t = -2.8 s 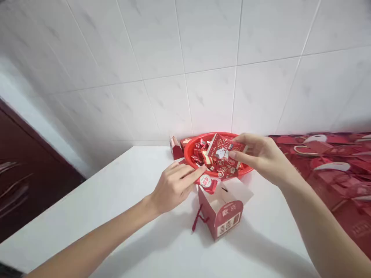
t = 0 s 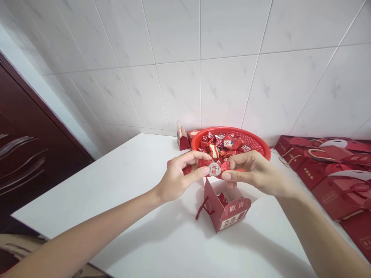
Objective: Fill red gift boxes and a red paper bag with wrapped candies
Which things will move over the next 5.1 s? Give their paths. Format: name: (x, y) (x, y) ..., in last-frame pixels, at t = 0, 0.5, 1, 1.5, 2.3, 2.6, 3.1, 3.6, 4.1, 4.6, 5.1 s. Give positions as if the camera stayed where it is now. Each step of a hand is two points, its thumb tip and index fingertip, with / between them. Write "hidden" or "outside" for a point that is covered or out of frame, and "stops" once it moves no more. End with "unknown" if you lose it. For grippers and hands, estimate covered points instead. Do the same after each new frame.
red candy with round white label: (216, 168) (221, 163) (228, 169) (227, 170) (225, 173) (225, 175) (225, 175) (225, 175) (225, 169) (227, 166) (232, 159)
small red wrapped candy: (202, 164) (189, 173) (207, 166) (208, 168) (206, 167) (209, 166) (212, 170) (212, 170) (214, 172) (217, 177) (216, 173)
left hand: (210, 169)/(210, 161) (191, 162)/(207, 157) (212, 173)/(210, 160) (214, 175)/(212, 161) (212, 172)/(211, 161) (213, 173)/(213, 169) (212, 175)/(215, 167) (214, 177)/(216, 166) (215, 178)/(216, 168) (216, 185)/(219, 176) (216, 181)/(220, 170)
right hand: (220, 177)/(233, 185) (223, 169)/(242, 177) (231, 170)/(252, 181) (231, 173)/(249, 182) (228, 176)/(252, 181) (228, 178)/(251, 181) (226, 178)/(252, 182) (226, 176)/(245, 182) (223, 177)/(243, 182) (226, 173)/(247, 180) (237, 158)/(257, 168)

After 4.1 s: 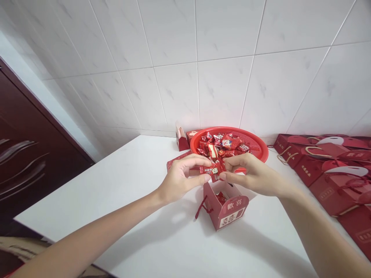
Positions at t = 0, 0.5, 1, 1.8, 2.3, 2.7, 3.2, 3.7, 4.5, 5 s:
red gift box with cord handles: (225, 205) (225, 205) (225, 205) (225, 205) (225, 205) (225, 211) (223, 224) (224, 223) (215, 209) (213, 206)
red candy with round white label: (221, 168) (223, 165) (228, 158) (226, 167) hidden hidden hidden hidden hidden hidden
left hand: (212, 177)/(213, 167) (213, 184)/(216, 175) (213, 180)/(217, 169) (210, 170)/(214, 167) (209, 182)/(213, 176) (204, 189)/(211, 183) (205, 199)/(212, 188) (205, 196)/(211, 184) (201, 181)/(204, 176) (200, 178)/(202, 174)
right hand: (219, 176)/(239, 180) (222, 171)/(242, 178) (233, 157)/(252, 167) (233, 167)/(246, 178) (243, 180)/(248, 180) (243, 204)/(247, 192) (243, 213)/(243, 209) (237, 204)/(253, 201) (234, 199)/(232, 189) (229, 206)/(221, 195)

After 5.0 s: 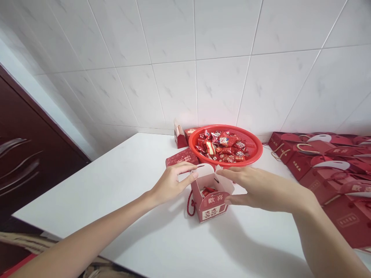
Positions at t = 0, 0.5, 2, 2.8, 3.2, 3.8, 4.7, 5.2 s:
left hand: (199, 173)/(201, 170) (196, 171)/(197, 166) (192, 181)/(203, 167) (199, 183)/(204, 171) (201, 183)/(203, 176) (204, 189)/(208, 174) (207, 198)/(210, 185) (203, 193)/(207, 181)
right hand: (225, 197)/(219, 188) (228, 218)/(214, 202) (225, 193)/(231, 191) (225, 203)/(209, 191) unknown

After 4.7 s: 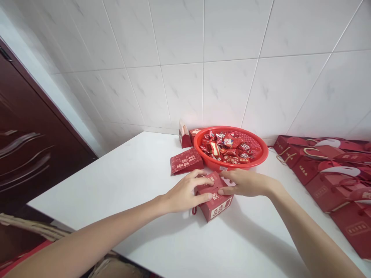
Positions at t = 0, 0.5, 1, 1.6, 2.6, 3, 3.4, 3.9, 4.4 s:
left hand: (212, 196)/(215, 185) (208, 192)/(212, 180) (206, 191)/(211, 178) (206, 191)/(211, 178) (207, 190)/(212, 179) (208, 189)/(211, 178) (209, 189)/(211, 178) (208, 188)/(211, 178) (206, 179)/(208, 170)
right hand: (219, 191)/(227, 188) (214, 189)/(230, 186) (216, 186)/(231, 183) (223, 180)/(235, 180) (223, 197)/(234, 199) (222, 196)/(234, 199) (224, 197)/(235, 196) (223, 196)/(235, 196) (222, 169)/(227, 176)

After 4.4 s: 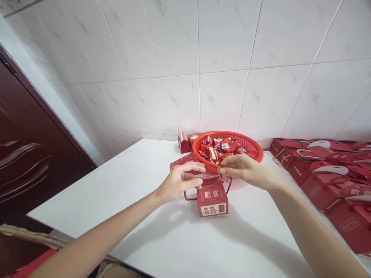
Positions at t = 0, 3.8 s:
red gift box with cord handles: (212, 198) (235, 195)
left hand: (204, 181)/(206, 173) (195, 173)/(206, 139)
right hand: (219, 172)/(223, 178) (243, 167)/(245, 171)

